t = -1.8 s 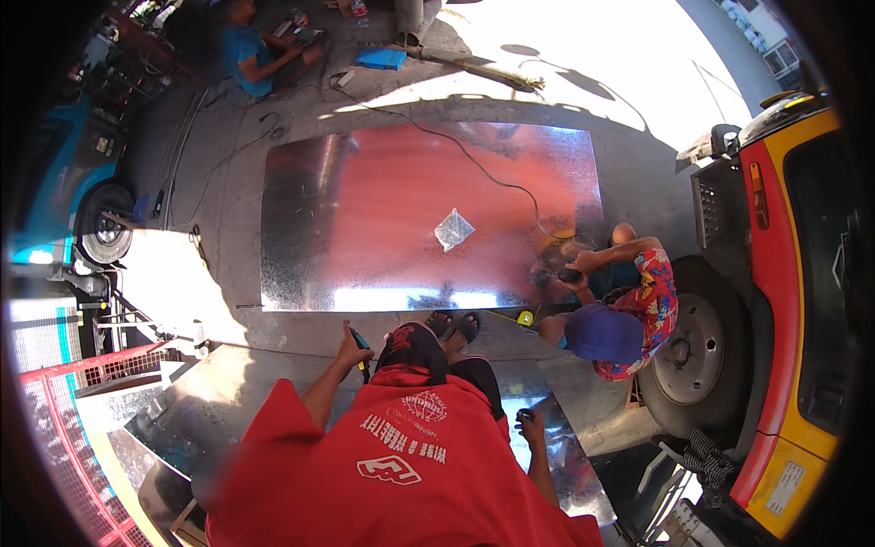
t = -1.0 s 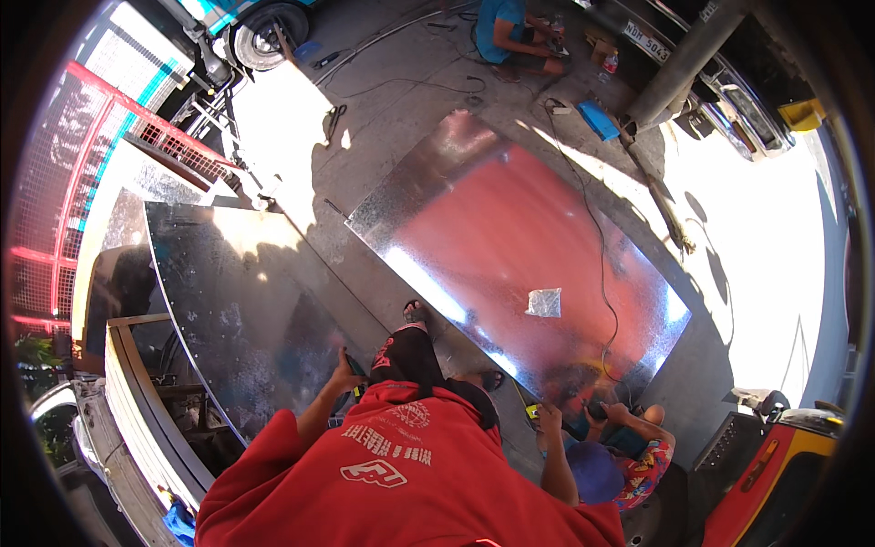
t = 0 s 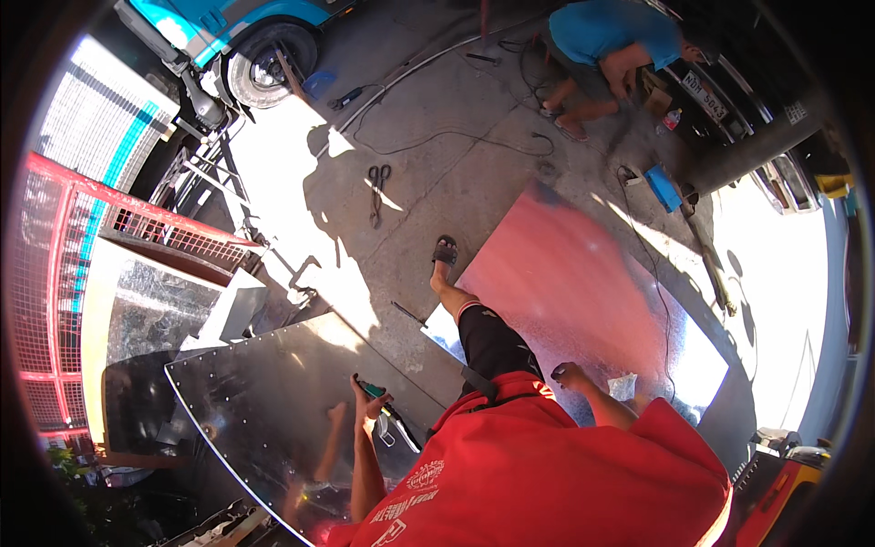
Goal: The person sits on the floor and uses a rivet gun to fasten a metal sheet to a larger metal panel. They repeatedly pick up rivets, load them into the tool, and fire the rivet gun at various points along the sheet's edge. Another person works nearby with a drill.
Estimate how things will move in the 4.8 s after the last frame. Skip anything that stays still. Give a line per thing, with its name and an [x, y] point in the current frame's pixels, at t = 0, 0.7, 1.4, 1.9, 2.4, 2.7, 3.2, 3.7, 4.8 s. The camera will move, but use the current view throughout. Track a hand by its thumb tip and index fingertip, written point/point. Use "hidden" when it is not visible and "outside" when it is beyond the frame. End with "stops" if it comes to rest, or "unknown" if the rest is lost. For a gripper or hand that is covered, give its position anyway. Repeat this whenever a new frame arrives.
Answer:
green and black hand rivet gun: [375, 394] [448, 210] [500, 89] [640, 126] [701, 170] [728, 196] [762, 234] [759, 238] [791, 408]
left hand: [386, 396]/[355, 374] [421, 173]/[412, 150] [512, 90]/[519, 81] [637, 129]/[657, 125] [631, 134]/[635, 124] [670, 164]/[671, 151] [760, 236]/[769, 236] [760, 243]/[764, 247] [790, 405]/[784, 424]
right hand: [550, 376]/[553, 375] [508, 191]/[514, 194] [505, 211]/[500, 222] [576, 206]/[569, 217] [707, 236]/[701, 244] [722, 266]/[714, 274] [701, 270]/[693, 272] [727, 304]/[719, 304] [752, 330]/[749, 328]

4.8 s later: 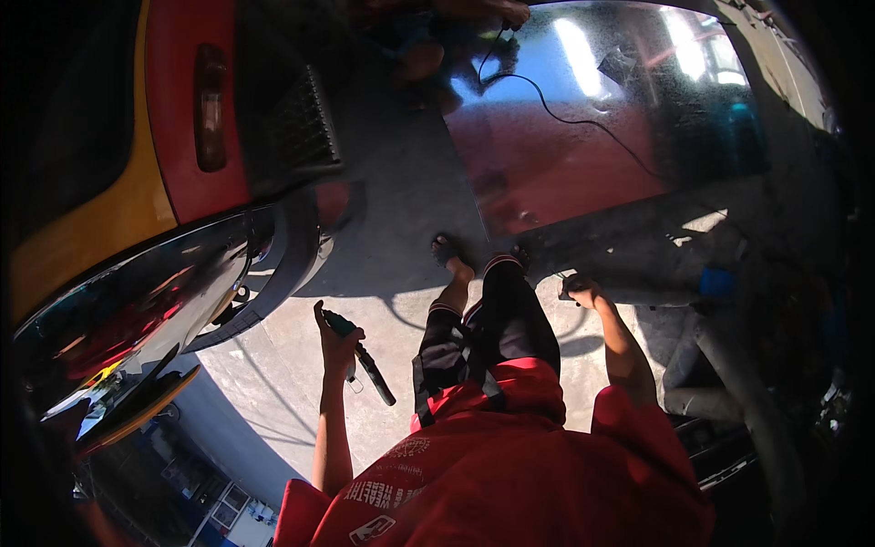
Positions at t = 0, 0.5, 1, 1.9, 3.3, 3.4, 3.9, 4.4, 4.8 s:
green and black hand rivet gun: [347, 334] [467, 202] [416, 214] [417, 223] [423, 218] [423, 217] [415, 226] [422, 217] [424, 215]
left hand: [359, 333]/[322, 301] [478, 200]/[450, 174] [421, 219]/[389, 193] [423, 228]/[393, 200] [425, 225]/[411, 208] [425, 225]/[411, 207] [422, 228]/[389, 202] [425, 225]/[411, 207] [426, 225]/[412, 206]
right hand: [566, 294]/[568, 292] [536, 170]/[545, 160] unknown

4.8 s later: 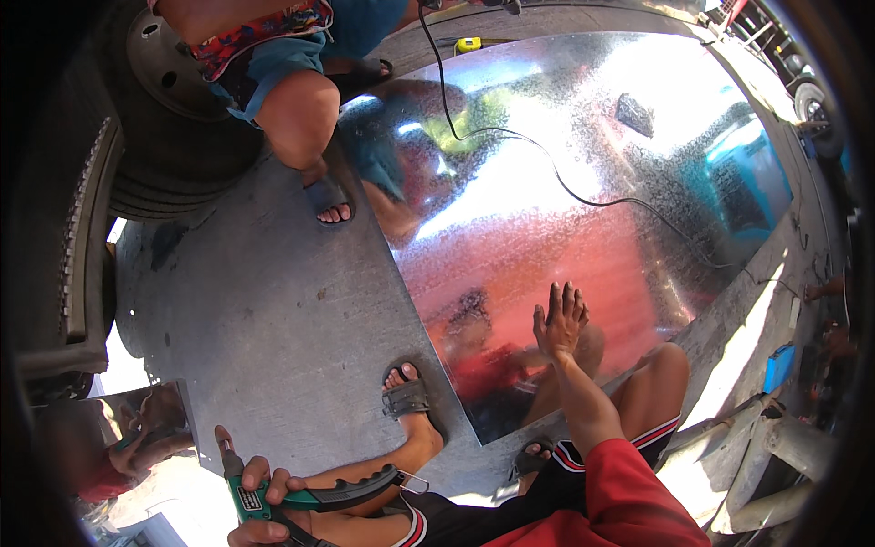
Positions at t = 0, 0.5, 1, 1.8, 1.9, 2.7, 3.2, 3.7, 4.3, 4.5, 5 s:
green and black hand rivet gun: [276, 509] [278, 510] [305, 455] [269, 132] [270, 136] [278, 72] outside outside [523, 31] [535, 21] [464, 52]
left hand: [282, 539]/[243, 478] [285, 540]/[251, 478] [312, 471]/[239, 350] [260, 120]/[250, 114] [263, 120]/[254, 117] [272, 56]/[271, 54] outside outside [531, 32]/[541, 48] [546, 23]/[556, 35] [474, 51]/[509, 60]

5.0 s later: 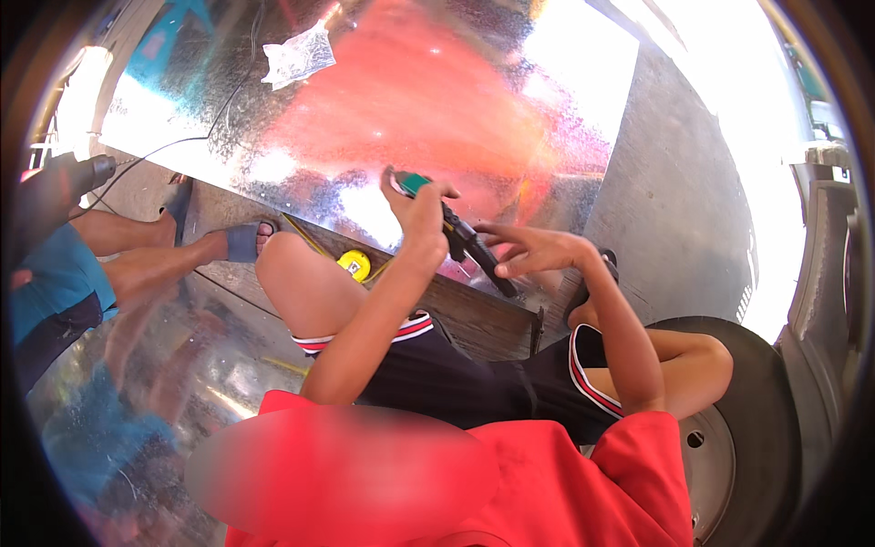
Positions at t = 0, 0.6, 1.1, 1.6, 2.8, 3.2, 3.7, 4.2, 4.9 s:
green and black hand rivet gun: [440, 212] [504, 321] [529, 334] [535, 337] [531, 329] [534, 314] [538, 278] [476, 268] [442, 285]
left hand: [449, 189]/[396, 169] [509, 312]/[485, 297] [537, 334]/[515, 310] [541, 340]/[519, 313] [540, 324]/[521, 306] [539, 311]/[516, 290] [538, 271]/[501, 254] [485, 261]/[447, 257] [445, 278]/[444, 273]
right hand: [495, 259]/[485, 225] [510, 351]/[515, 325] [523, 366]/[534, 346] [527, 366]/[536, 352] [530, 360]/[537, 343] [532, 345]/[538, 328] [544, 325]/[545, 279] [508, 304]/[489, 265] [465, 315]/[460, 275]

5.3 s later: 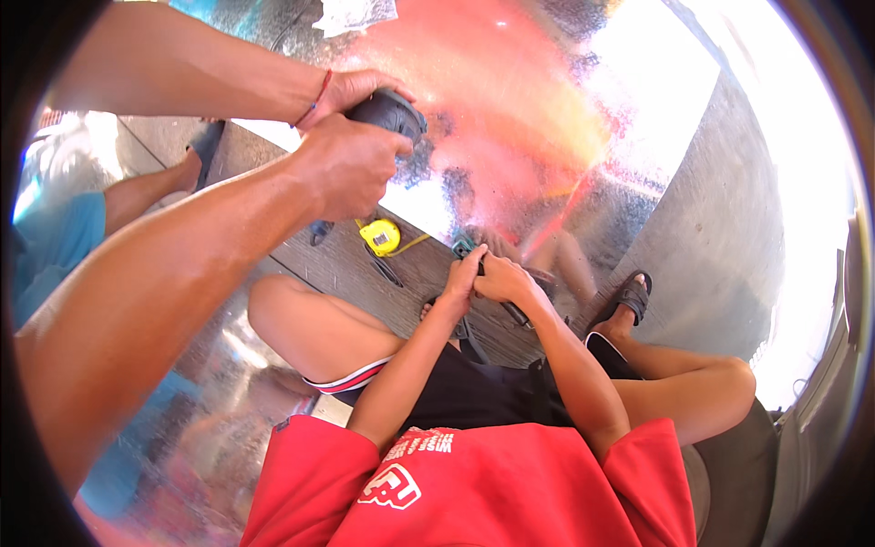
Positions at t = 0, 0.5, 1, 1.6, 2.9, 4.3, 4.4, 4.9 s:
left hand: [481, 244]/[487, 258] [485, 251]/[487, 268] [481, 265]/[479, 275] [488, 254]/[492, 262] [491, 255]/[486, 265] [490, 254]/[485, 263] [490, 255]/[484, 265] [451, 259]/[491, 264]
right hand: [478, 284]/[490, 257] [496, 311]/[507, 306] [480, 310]/[494, 296] [475, 307]/[486, 294] [487, 307]/[497, 301] [483, 306]/[494, 298] [482, 305]/[493, 296] [476, 300]/[497, 290]

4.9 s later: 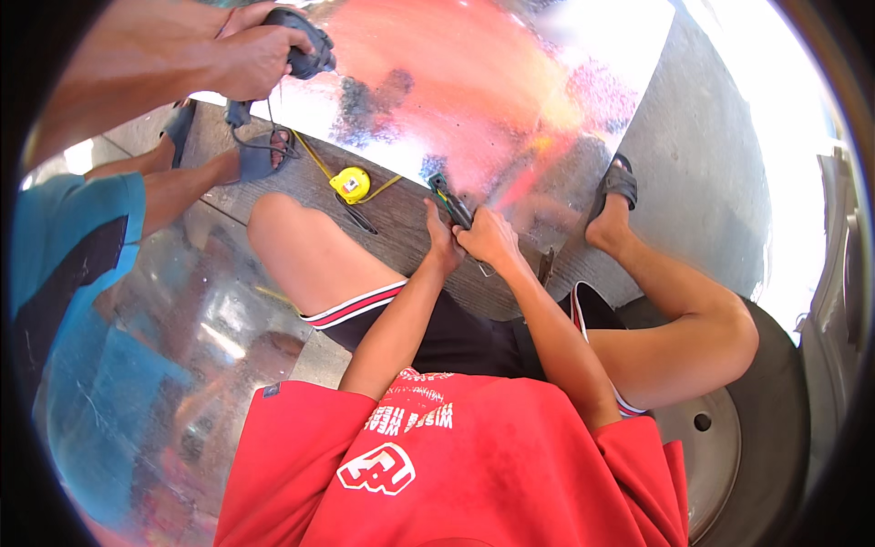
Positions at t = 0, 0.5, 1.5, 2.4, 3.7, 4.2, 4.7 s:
green and black hand rivet gun: [448, 201] [455, 194] [469, 186] [465, 184] [459, 196] stops
left hand: [424, 202]/[466, 203] [445, 188]/[479, 208] [433, 187]/[473, 177] [434, 191]/[468, 177] [420, 198]/[466, 192] [426, 204]/[472, 206] [419, 200]/[466, 192]
right hand: [453, 231]/[473, 221] [466, 222]/[482, 227] [485, 213]/[498, 213] [473, 205]/[501, 183] [471, 223]/[490, 211] [465, 218]/[486, 212] [457, 212]/[480, 201]

